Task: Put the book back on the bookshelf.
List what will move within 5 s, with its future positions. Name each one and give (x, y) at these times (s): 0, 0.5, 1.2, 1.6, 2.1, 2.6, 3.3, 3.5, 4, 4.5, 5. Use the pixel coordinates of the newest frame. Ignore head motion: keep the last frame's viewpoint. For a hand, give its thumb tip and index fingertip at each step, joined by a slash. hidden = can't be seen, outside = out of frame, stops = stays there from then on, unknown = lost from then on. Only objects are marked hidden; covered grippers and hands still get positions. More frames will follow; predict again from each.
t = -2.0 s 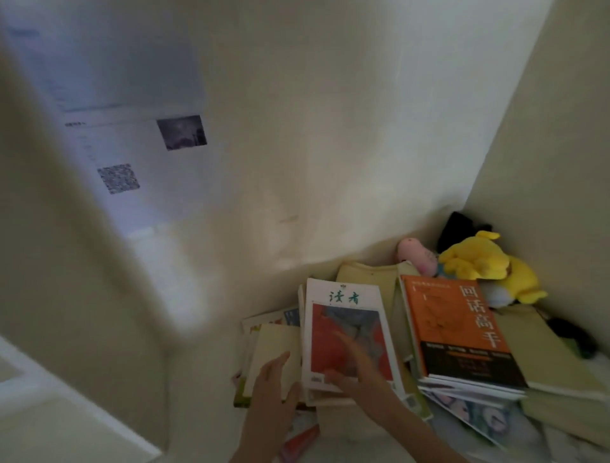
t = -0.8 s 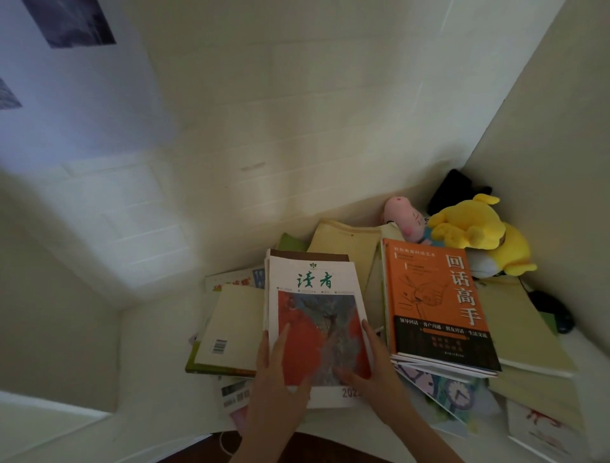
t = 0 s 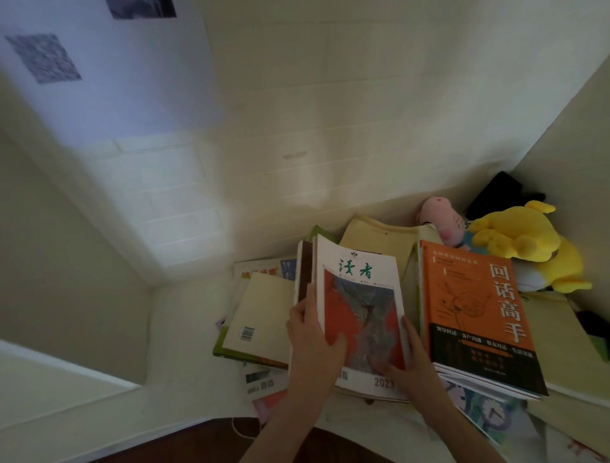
stack of magazines with red and white cover: (360, 318) (356, 317) (330, 317) (266, 315) (186, 339) (172, 328) (163, 322) (160, 329) (176, 338) (157, 336) (157, 336)
cream illustrated book bundled with green book: (257, 320) (257, 320) (257, 320) (257, 320) (257, 320) (266, 304) (267, 297) (271, 282) stops
left hand: (341, 326)/(307, 278) (335, 338)/(315, 301) (314, 349)/(296, 309) (247, 353)/(229, 316) (162, 378)/(147, 345) (150, 368)/(135, 333) (142, 360)/(123, 325) (147, 367)/(131, 330) (157, 390)/(140, 347) (243, 334)/(234, 309) (262, 286)/(247, 285)
right hand: (369, 361)/(400, 314) (370, 360)/(399, 314) (341, 367)/(381, 310) (290, 363)/(316, 303) (265, 369)/(278, 319) (255, 359)/(243, 295) (259, 337)/(261, 285) (266, 313)/(274, 274) (262, 320)/(273, 288) (262, 311)/(271, 280) (268, 312)/(268, 282)

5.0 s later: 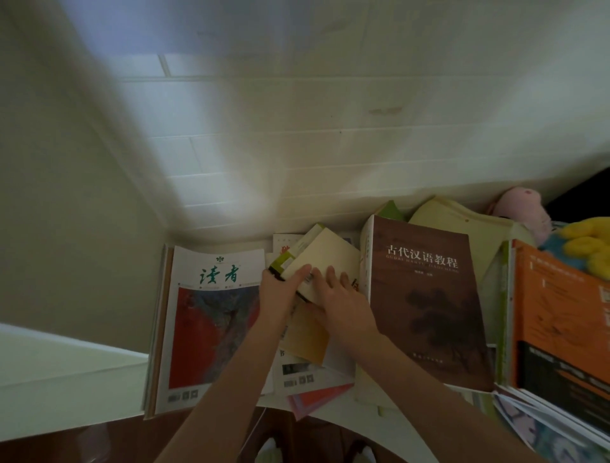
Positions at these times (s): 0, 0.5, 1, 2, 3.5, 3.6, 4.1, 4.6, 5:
dark brown textbook: (426, 301) (426, 301) (426, 301) (426, 301) (426, 301) (426, 301) (402, 310) (402, 311) (384, 321)
cream illustrated book bundled with green book: (319, 263) (319, 270) (305, 297) (266, 305) (256, 335) (258, 338) (261, 338) (248, 338) (248, 338)
left hand: (309, 268)/(289, 263) (299, 262)/(277, 250) (296, 358)/(300, 332) (248, 319)/(220, 283) (245, 312)/(228, 307) (247, 315)/(232, 314) (238, 316)/(229, 311) (373, 308)/(368, 281) (361, 322)/(334, 299)
right hand: (312, 298)/(314, 263) (332, 265)/(326, 260) (368, 255)/(319, 268) (313, 345)/(316, 287) (273, 327)/(287, 311) (272, 329)/(293, 308) (406, 301)/(439, 273) (415, 313)/(449, 285) (399, 322)/(428, 291)

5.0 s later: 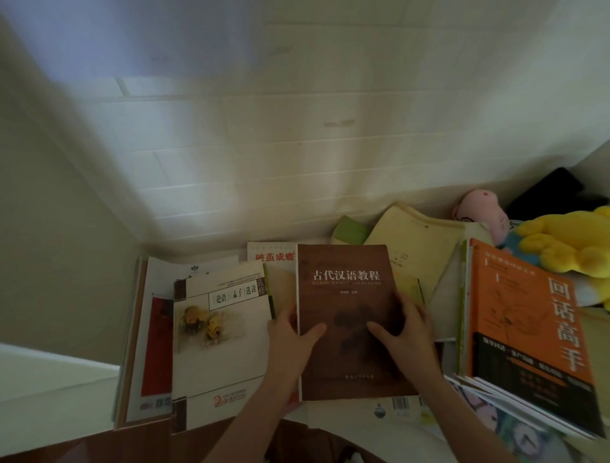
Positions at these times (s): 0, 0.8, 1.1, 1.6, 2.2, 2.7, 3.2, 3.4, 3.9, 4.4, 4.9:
dark brown textbook: (353, 321) (344, 322) (344, 320) (344, 320) (344, 320) (344, 320) (387, 316) (388, 313) (290, 275) (273, 307) (273, 307)
cream illustrated book bundled with green book: (222, 344) (222, 344) (225, 343) (227, 343) (231, 329) (337, 325) (338, 323) (340, 325) (243, 331) (217, 340) (212, 341)
orange and white textbook: (362, 412) (362, 412) (362, 412) (362, 412) (362, 412) (362, 412) (362, 412) (362, 412) (362, 412) (337, 350) (353, 355)
left hand: (330, 322)/(305, 303) (302, 317)/(287, 279) (200, 328)/(192, 313) (206, 328)/(184, 323) (218, 331)/(212, 321) (315, 320)/(287, 290) (319, 313)/(284, 285) (323, 312)/(277, 276) (229, 325)/(217, 306) (212, 323)/(170, 283) (333, 342)/(307, 310)
right hand: (367, 321)/(395, 291) (338, 282)/(345, 253) (243, 333)/(251, 298) (246, 345)/(274, 276) (243, 318)/(266, 245) (363, 313)/(387, 269) (364, 312)/(391, 275) (369, 315)/(390, 278) (277, 330)/(289, 285) (320, 317)/(345, 281) (364, 334)/(389, 310)

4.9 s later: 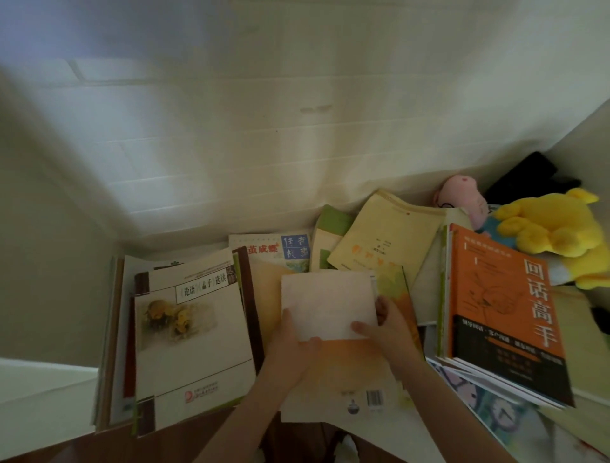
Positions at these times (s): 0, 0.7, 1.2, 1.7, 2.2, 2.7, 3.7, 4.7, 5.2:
orange and white textbook: (334, 344) (327, 331) (350, 333) (340, 326) (335, 310) (345, 320) (311, 323) (331, 241) (358, 198)
yellow-green sunflower textbook: (398, 296) (398, 296) (398, 296) (398, 296) (398, 296) (398, 296) (350, 288) (328, 320) (347, 272)
left hand: (317, 332)/(291, 301) (298, 338)/(290, 316) (343, 382)/(329, 357) (331, 304)/(333, 259) (317, 285)/(303, 259) (314, 331)/(301, 306) (292, 306)/(295, 316) (314, 326)/(298, 299) (313, 294)/(288, 258)
right hand: (348, 321)/(372, 297) (385, 342)/(372, 328) (382, 299)/(367, 277) (371, 301)/(358, 276) (391, 327)/(383, 303) (380, 339)/(388, 306) (328, 283)/(332, 275) (353, 319)/(380, 280) (364, 305)/(410, 247)

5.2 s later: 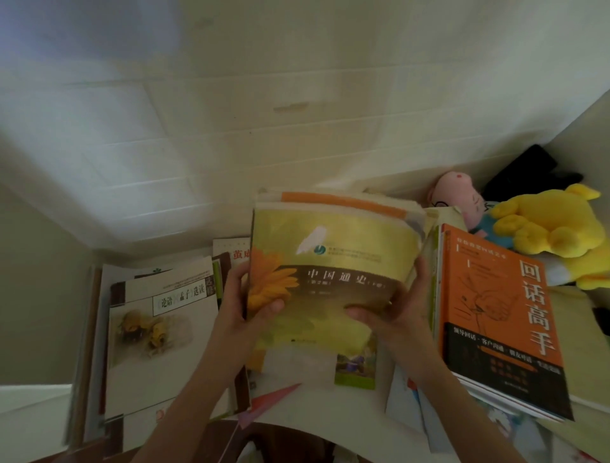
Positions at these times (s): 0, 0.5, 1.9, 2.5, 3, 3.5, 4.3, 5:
orange and white textbook: (338, 202) (343, 262) (346, 331) (331, 225) (336, 342) (385, 298) (304, 346) (318, 341)
yellow-green sunflower textbook: (329, 282) (340, 299) (233, 303) (308, 330) (279, 372) (299, 347) (261, 395) (323, 259)
left hand: (292, 306)/(266, 268) (300, 307)/(283, 271) (206, 276)/(202, 265) (284, 306)/(274, 290) (273, 316)/(276, 319) (273, 315)/(269, 313) (247, 305)/(280, 321) (302, 344)/(276, 311)
right hand: (348, 315)/(396, 253) (346, 317)/(356, 302) (363, 331)/(367, 330) (347, 287)/(341, 265) (384, 354)/(365, 351) (411, 206)/(390, 211) (307, 312)/(314, 273) (337, 346)/(359, 293)

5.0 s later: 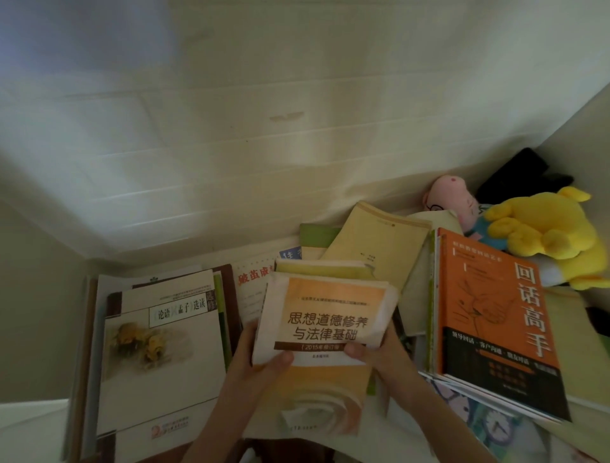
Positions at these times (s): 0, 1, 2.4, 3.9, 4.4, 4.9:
orange and white textbook: (319, 353) (331, 309) (154, 366) (139, 378) stops
yellow-green sunflower textbook: (322, 268) (336, 265) hidden hidden hidden hidden
pale yellow textbook: (379, 248) (379, 248) (379, 248) (338, 279) (290, 292) (264, 337)
left hand: (302, 352)/(276, 319) (302, 310)/(276, 271) (139, 341)/(112, 338) (336, 283)/(338, 208) (241, 268)/(233, 256) (138, 339)/(130, 323)
right hand: (337, 354)/(358, 299) (342, 321)/(347, 291) (182, 326)/(224, 308) (358, 241)/(347, 228) (345, 290)/(319, 274) (288, 349)/(284, 312)

